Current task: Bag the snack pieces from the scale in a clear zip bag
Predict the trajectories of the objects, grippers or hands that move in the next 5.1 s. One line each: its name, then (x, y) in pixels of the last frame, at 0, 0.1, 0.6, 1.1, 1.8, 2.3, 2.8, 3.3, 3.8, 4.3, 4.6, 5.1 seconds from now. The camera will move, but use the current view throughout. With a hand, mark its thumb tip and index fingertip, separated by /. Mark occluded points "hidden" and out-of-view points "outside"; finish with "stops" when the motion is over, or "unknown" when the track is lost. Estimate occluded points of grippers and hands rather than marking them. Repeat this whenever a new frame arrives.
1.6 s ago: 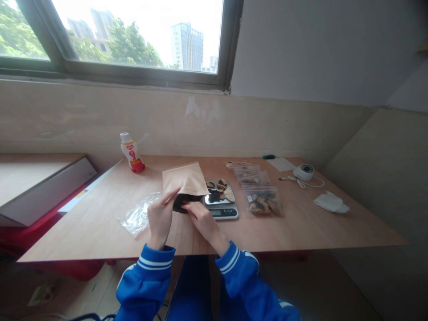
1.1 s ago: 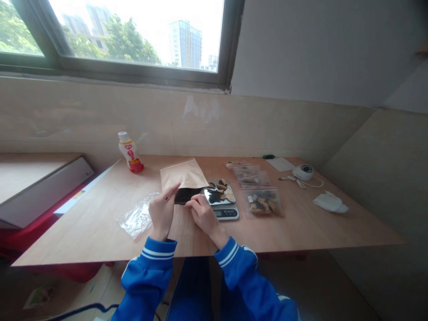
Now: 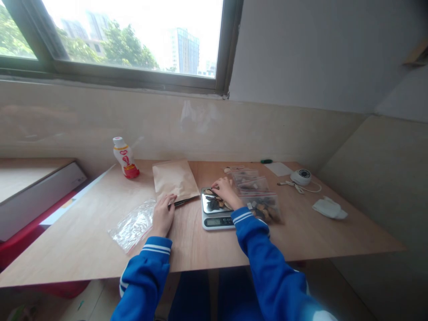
clear zip bag: (133, 226) (133, 226) (133, 226) (137, 222) (213, 197) (216, 190) (194, 188) (186, 198) (191, 195) stops
bunch of dark and tan snack pieces: (214, 201) (214, 201) (214, 201) (214, 201) (214, 201) (214, 201) (214, 201) (214, 201) (214, 201) (214, 198) (216, 198) (219, 189)
left hand: (173, 204)/(177, 197) (173, 204)/(177, 197) (172, 203)/(178, 192) (147, 231)/(151, 225) (209, 227)/(213, 211) (216, 198)/(215, 185) (181, 203)/(180, 199) (174, 208)/(173, 202) (183, 204)/(182, 198) stops
right hand: (213, 189)/(212, 189) (214, 186)/(213, 187) (262, 220)/(255, 217) (277, 224)/(268, 222) (210, 217)/(204, 215) (216, 190)/(216, 193) (230, 180)/(224, 185) (224, 207)/(222, 197) (230, 197)/(226, 193) (216, 198)/(213, 193) (214, 208)/(211, 200) (217, 192)/(218, 186)

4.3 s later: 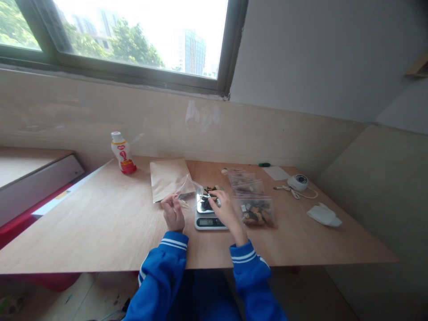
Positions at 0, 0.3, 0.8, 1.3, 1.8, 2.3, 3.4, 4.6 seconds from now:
bunch of dark and tan snack pieces: (208, 198) (210, 198) (213, 189) (188, 201) (187, 201) stops
right hand: (210, 198)/(207, 193) (207, 207)/(205, 199) (210, 192)/(212, 185) (209, 194)/(205, 186) (203, 198)/(200, 198) (192, 188)/(192, 181) (212, 194)/(209, 188) (218, 180)/(217, 175)

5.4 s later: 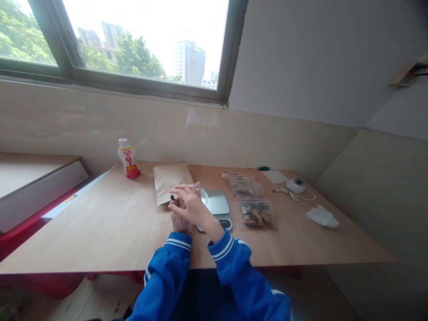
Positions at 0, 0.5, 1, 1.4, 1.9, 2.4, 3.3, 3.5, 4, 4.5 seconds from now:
clear zip bag: (190, 202) (190, 203) (197, 214) (202, 232) (213, 237) (223, 248) (210, 240) (208, 239) (218, 237) (214, 243)
bunch of dark and tan snack pieces: (190, 207) (191, 207) (196, 220) (200, 242) (211, 243) (222, 255) (210, 246) (209, 244) (221, 241) (216, 248)
right hand: (170, 204)/(166, 194) (193, 190)/(191, 180) (206, 198)/(203, 188) (226, 199)/(222, 212) (249, 212)/(238, 224) unknown

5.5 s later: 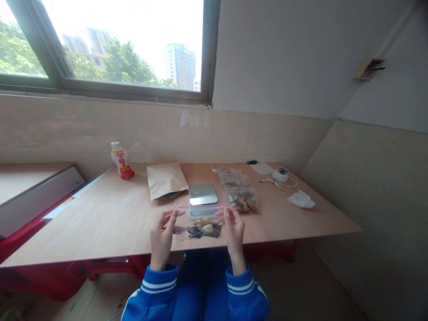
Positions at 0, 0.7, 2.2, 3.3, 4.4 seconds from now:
right hand: (225, 208)/(221, 208) (226, 208)/(222, 206) (219, 209)/(218, 209) (215, 212)/(212, 211) (209, 212)/(206, 211)

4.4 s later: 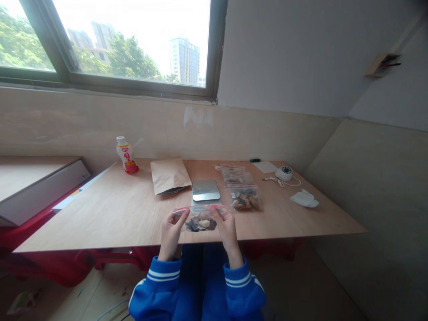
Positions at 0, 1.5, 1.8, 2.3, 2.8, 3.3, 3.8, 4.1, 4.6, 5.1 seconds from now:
clear zip bag: (201, 219) (201, 222) (202, 222) (201, 223) (199, 222) (198, 223) (209, 220) (244, 202) (244, 200) (244, 197)
bunch of dark and tan snack pieces: (201, 222) (201, 225) (202, 225) (201, 226) (200, 224) (198, 227) (212, 226) (246, 209) (242, 204) (240, 201)
left hand: (189, 211)/(189, 209) (196, 214)/(195, 214) (196, 216)/(196, 211) (197, 215)/(198, 215) (197, 214)/(197, 214) (198, 216)/(198, 215) (188, 209)/(197, 209) (171, 207)/(178, 200) (169, 210)/(171, 202) (167, 201)/(162, 191)
right hand: (212, 208)/(210, 206) (210, 212)/(208, 213) (210, 212)/(206, 209) (205, 216)/(203, 212) (204, 213)/(202, 211) (200, 212)/(200, 213) (225, 203)/(219, 205) (256, 190)/(256, 194) (242, 200)/(246, 194) (242, 200)/(244, 195)

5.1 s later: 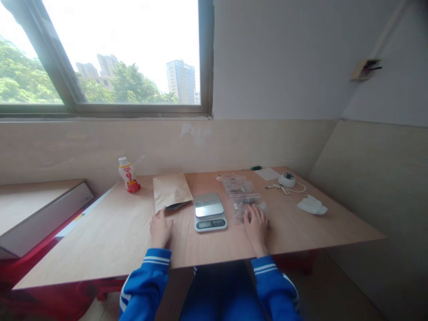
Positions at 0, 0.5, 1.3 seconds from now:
brown paper pouch: (172, 193) (170, 187) (166, 199)
left hand: (170, 219)/(165, 208) (167, 204)/(167, 201) (161, 174)/(157, 178)

